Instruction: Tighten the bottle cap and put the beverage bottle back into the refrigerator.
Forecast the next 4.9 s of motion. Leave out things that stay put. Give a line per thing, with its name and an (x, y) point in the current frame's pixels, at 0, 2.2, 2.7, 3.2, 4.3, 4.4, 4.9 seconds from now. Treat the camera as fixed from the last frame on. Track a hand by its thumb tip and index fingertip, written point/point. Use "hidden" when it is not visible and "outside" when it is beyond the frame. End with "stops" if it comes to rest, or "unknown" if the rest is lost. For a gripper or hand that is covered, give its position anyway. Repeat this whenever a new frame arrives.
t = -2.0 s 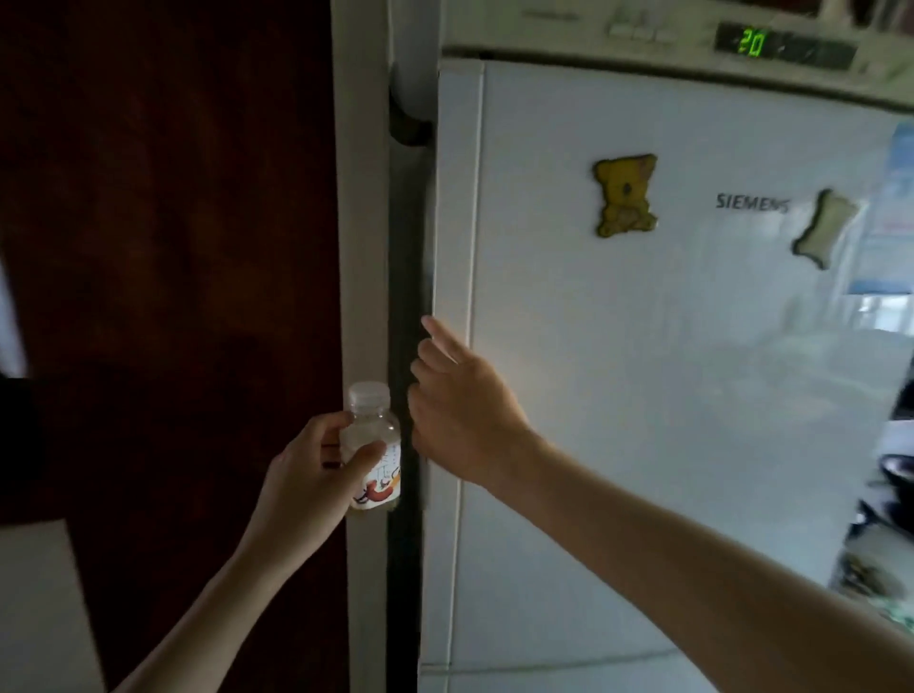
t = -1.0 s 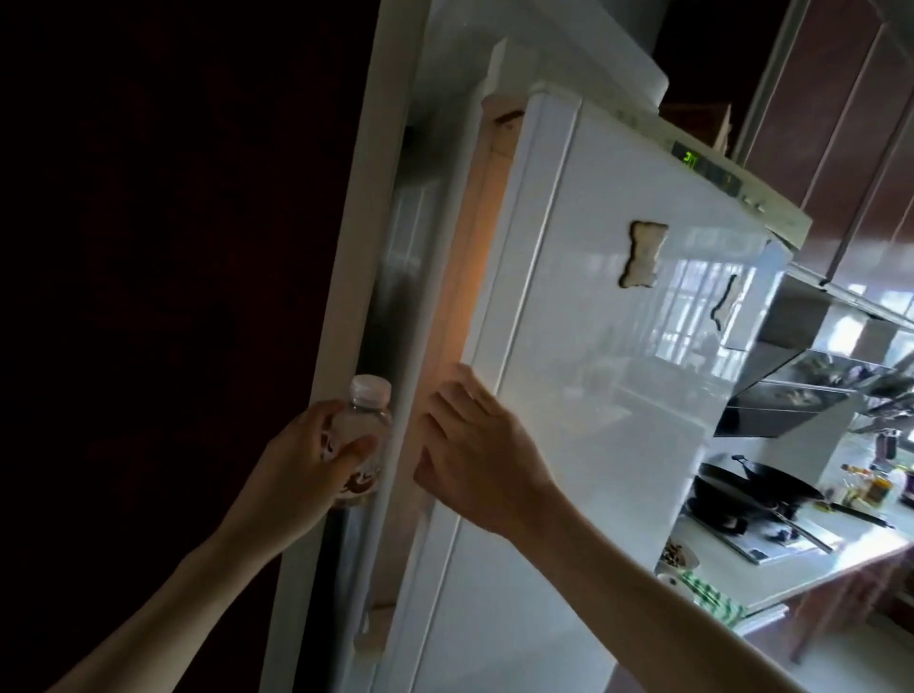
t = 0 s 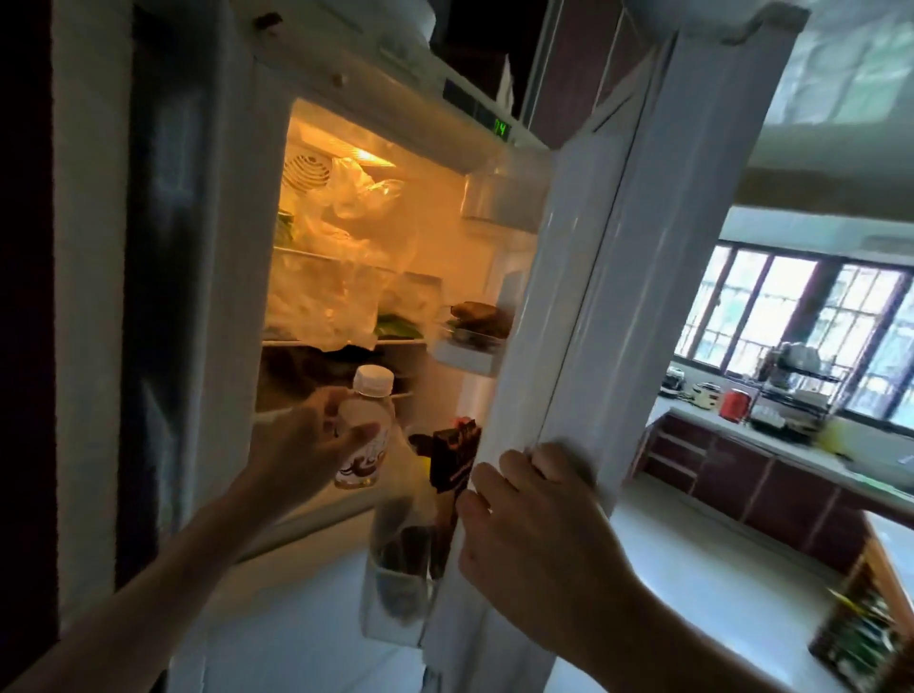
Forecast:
small clear beverage bottle with white cap: (363, 427) (459, 415) (459, 415) hidden hidden hidden hidden
white refrigerator door with magnets: (586, 357) hidden hidden (415, 363) (435, 350) stops

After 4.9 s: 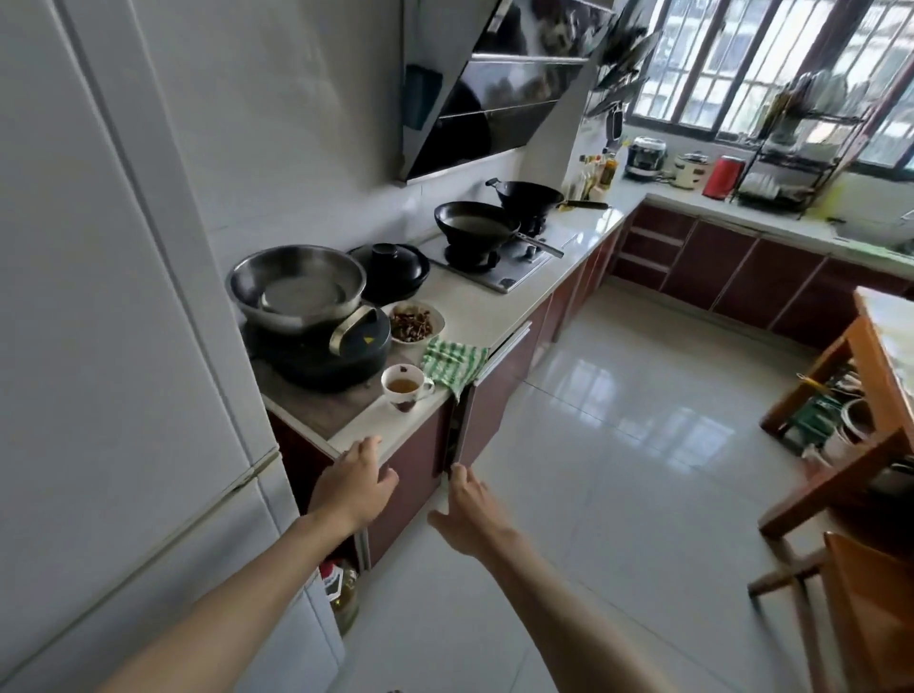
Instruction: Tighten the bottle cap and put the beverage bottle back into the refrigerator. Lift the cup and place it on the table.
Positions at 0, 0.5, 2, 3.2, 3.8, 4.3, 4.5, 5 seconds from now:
white cup of tea: (403, 387) (403, 387) (575, 316) outside outside outside outside outside
left hand: (392, 465)/(377, 437) (393, 421)/(372, 404) (570, 337)/(571, 317) outside outside outside outside outside
right hand: (432, 512)/(455, 471) (433, 420)/(445, 383) (568, 338)/(580, 318) outside outside outside outside outside

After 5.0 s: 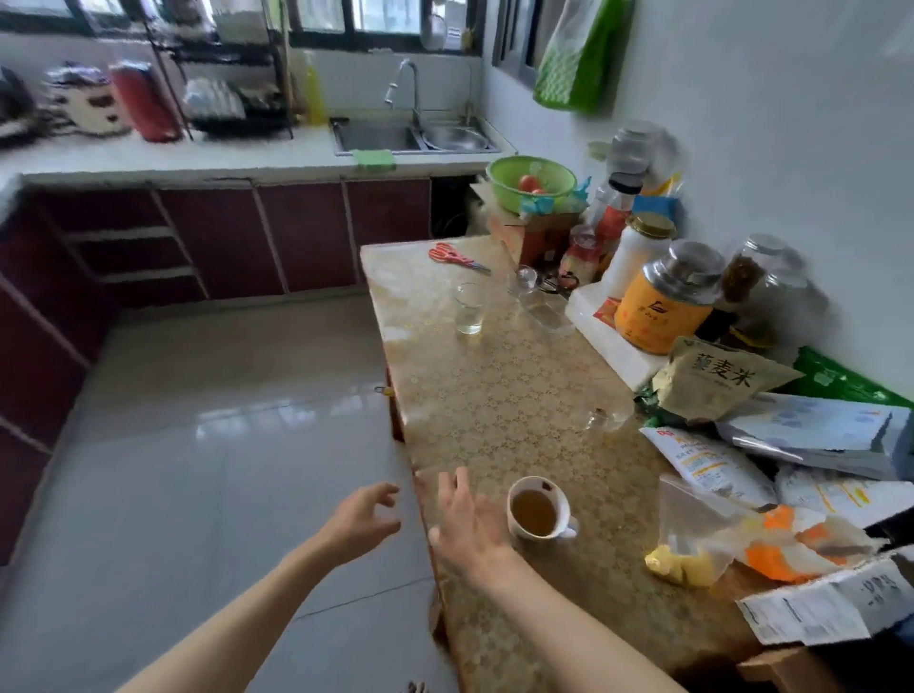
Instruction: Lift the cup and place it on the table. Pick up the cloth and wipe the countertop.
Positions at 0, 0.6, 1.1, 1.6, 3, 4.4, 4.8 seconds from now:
left hand: (395, 524)/(397, 492) outside unknown
right hand: (440, 522)/(445, 478) outside unknown

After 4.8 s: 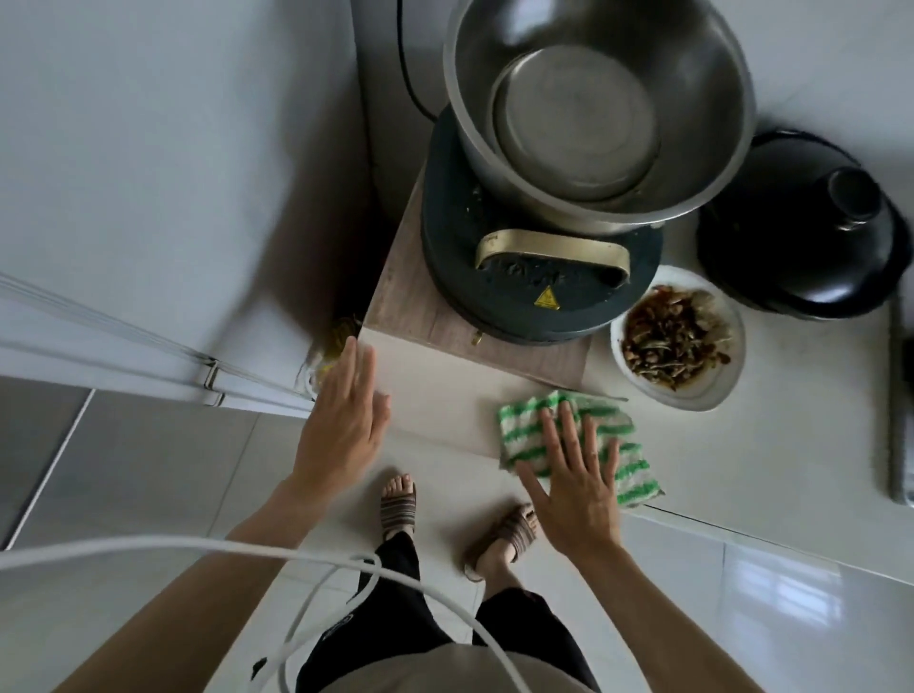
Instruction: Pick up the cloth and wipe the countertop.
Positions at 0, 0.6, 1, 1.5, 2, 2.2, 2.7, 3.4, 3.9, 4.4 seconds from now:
green and white striped cloth: (576, 447) (633, 474) (431, 391) (633, 459) (505, 424) (423, 388) (684, 488) (446, 396) (731, 490) (814, 558)
left hand: (384, 399)/(363, 352) (401, 430)/(381, 380) (364, 433)/(347, 376) (380, 464)/(371, 387) (364, 457)/(343, 383) (354, 440)/(346, 380) (375, 481)/(367, 391) (358, 473)/(352, 394) (359, 486)/(358, 395) (451, 440)/(439, 360)
right hand: (523, 463)/(550, 414) (562, 482)/(593, 441) (370, 427)/(363, 378) (590, 466)/(594, 422) (446, 445)/(454, 399) (357, 425)/(360, 366) (619, 513)/(640, 462) (386, 463)/(384, 387) (645, 519)/(687, 450) (837, 469)/(826, 446)

